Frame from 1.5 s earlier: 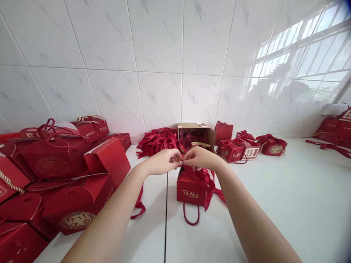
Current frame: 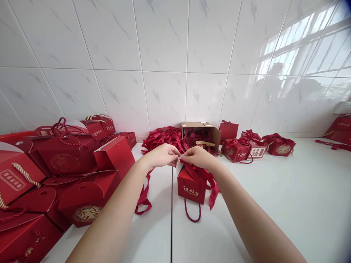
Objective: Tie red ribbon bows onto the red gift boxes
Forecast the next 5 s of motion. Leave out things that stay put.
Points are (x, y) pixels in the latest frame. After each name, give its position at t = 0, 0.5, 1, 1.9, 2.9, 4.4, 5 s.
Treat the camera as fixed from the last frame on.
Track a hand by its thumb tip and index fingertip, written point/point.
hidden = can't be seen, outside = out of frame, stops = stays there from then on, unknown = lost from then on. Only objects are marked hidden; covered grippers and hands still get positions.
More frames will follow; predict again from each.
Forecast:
red gift box with cord handle: (192, 183) (192, 183) (193, 182) (194, 180) (184, 177) stops
red satin ribbon: (196, 172) (194, 164) (194, 163) (194, 163) (184, 158) (185, 157) (187, 158)
left hand: (181, 160)/(183, 158) (165, 140)/(164, 140) (180, 165)/(182, 157) (184, 162)/(187, 163) (180, 158)/(175, 158) (164, 164)/(166, 150) (168, 134)/(166, 135)
right hand: (182, 159)/(185, 164) (196, 153)/(198, 151) (203, 172)/(208, 166) (204, 168)/(213, 166) (190, 156)/(202, 158) (195, 164)/(196, 141) (202, 132)/(202, 138)

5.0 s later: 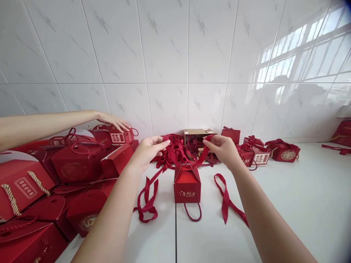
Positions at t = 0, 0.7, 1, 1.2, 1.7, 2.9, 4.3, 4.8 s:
red gift box with cord handle: (188, 186) (188, 196) (194, 205) (195, 206) (200, 207) (200, 209) (204, 231) (212, 249)
red satin ribbon: (191, 165) (196, 167) (200, 173) (202, 175) (206, 176) (192, 145) (203, 201) (205, 203)
left hand: (172, 142)/(170, 143) (168, 132)/(167, 131) (171, 131)/(170, 129) (174, 132)/(175, 130) (180, 132)/(184, 137) (183, 139)/(184, 134) (186, 201)/(178, 207) (198, 213)/(201, 208)
right hand: (204, 140)/(205, 145) (217, 128)/(213, 127) (220, 125)/(214, 125) (221, 124)/(214, 127) (217, 126)/(212, 131) (206, 141)/(199, 145) (220, 197)/(226, 195) (226, 202)/(223, 211)

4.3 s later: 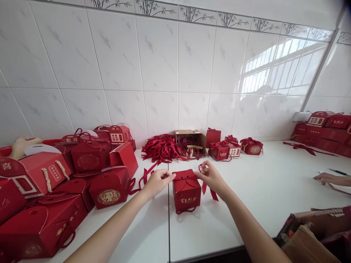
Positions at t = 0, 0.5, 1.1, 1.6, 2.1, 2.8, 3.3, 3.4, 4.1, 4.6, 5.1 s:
red gift box with cord handle: (186, 192) (190, 198) (190, 213) (191, 219) (189, 216) (186, 212) (185, 216) (196, 192) (242, 161) stops
red satin ribbon: (186, 177) (188, 176) (191, 187) (190, 192) (188, 195) (184, 195) (185, 196) (196, 176) (242, 153) stops
red gift box with gold emblem: (110, 188) (110, 188) (110, 188) (110, 188) (110, 188) (110, 188) (110, 188) (110, 188) (114, 184) (117, 185) (172, 211)
red satin ribbon: (203, 169) (203, 169) (203, 169) (203, 169) (203, 169) (203, 169) (203, 169) (203, 169) (208, 176) (222, 194) (268, 251)
left hand: (175, 176)/(170, 181) (181, 176)/(185, 178) (183, 191)/(191, 186) (185, 194)/(191, 196) (175, 194)/(177, 195) (170, 190)/(167, 192) (169, 192)/(169, 189) (164, 189)/(160, 174) (128, 188)/(105, 174) (130, 188)/(94, 174) (160, 215)/(168, 194)
right hand: (197, 171)/(201, 171) (200, 173)/(198, 179) (191, 193)/(193, 195) (193, 200)/(195, 200) (199, 191)/(199, 192) (202, 197)/(204, 201) (195, 228)/(189, 184) (201, 195)/(204, 167) (210, 184)/(203, 185) unknown

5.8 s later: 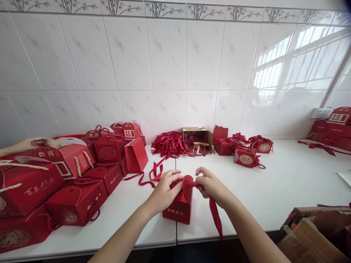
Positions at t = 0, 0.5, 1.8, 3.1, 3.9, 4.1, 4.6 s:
red gift box with gold emblem: (179, 201) (178, 202) (189, 213) (192, 210) stops
red satin ribbon: (214, 208) (210, 211) (201, 218) (212, 215) (196, 191) (196, 196) (198, 194)
left hand: (184, 180)/(188, 181) (178, 176)/(179, 182) (180, 188)/(179, 179) (175, 184)/(174, 187) (179, 184)/(173, 191) (179, 189)/(174, 197) (173, 208)/(173, 196)
right hand: (197, 184)/(197, 175) (190, 183)/(190, 180) (188, 184)/(190, 192) (207, 195)/(209, 200) (225, 196)/(229, 201) (220, 203)/(220, 212) (212, 210)/(212, 222)

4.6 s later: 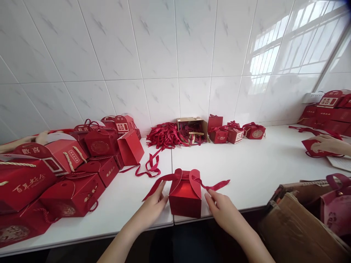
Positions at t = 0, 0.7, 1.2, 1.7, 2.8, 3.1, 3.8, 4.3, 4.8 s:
red gift box with gold emblem: (185, 195) (184, 198) (182, 201) (182, 202) (184, 202) (185, 200) (187, 193) stops
red satin ribbon: (192, 180) (193, 173) (193, 168) (186, 130) (181, 146) (188, 151) (187, 178) (187, 178) (188, 181)
left hand: (168, 194)/(168, 184) (149, 145)/(154, 142) (172, 122)/(180, 122) (186, 129)/(172, 105) (179, 137)/(180, 125) (163, 147)/(162, 133) (177, 177)/(176, 172) (182, 177)/(174, 173) (171, 172)/(166, 179)
right hand: (204, 193)/(205, 203) (218, 150)/(212, 152) (200, 122)/(195, 123) (190, 130)/(185, 131) (192, 146)/(184, 146) (224, 146)/(223, 146) (206, 179)/(205, 165) (191, 185)/(193, 167) (212, 184)/(220, 189)

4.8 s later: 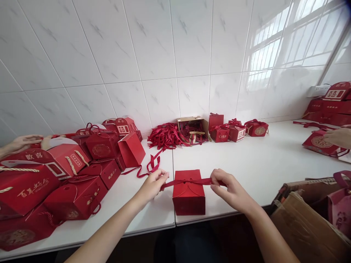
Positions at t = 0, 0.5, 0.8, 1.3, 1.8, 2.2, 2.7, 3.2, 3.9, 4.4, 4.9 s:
red gift box with gold emblem: (189, 193) (193, 211) (190, 201) (190, 202) (191, 204) (191, 201) (191, 200) (189, 200) (187, 200) (188, 201) (195, 195)
left hand: (171, 173)/(167, 180) (182, 189)/(187, 192) (183, 188)/(190, 182) (179, 192)/(190, 184) (183, 188)/(189, 192) (172, 186)/(173, 189) (176, 185)/(171, 193) (171, 187)/(168, 192) (172, 176)/(170, 183) (186, 185)/(188, 187) (157, 170)/(159, 166)
right hand: (212, 184)/(221, 189) (203, 180)/(199, 185) (186, 186)/(185, 190) (192, 189)/(189, 191) (192, 196)/(192, 194) (208, 186)/(210, 189) (208, 183)/(210, 187) (210, 183)/(212, 189) (205, 171)/(199, 174) (198, 169)/(202, 177) (202, 199)/(205, 161)

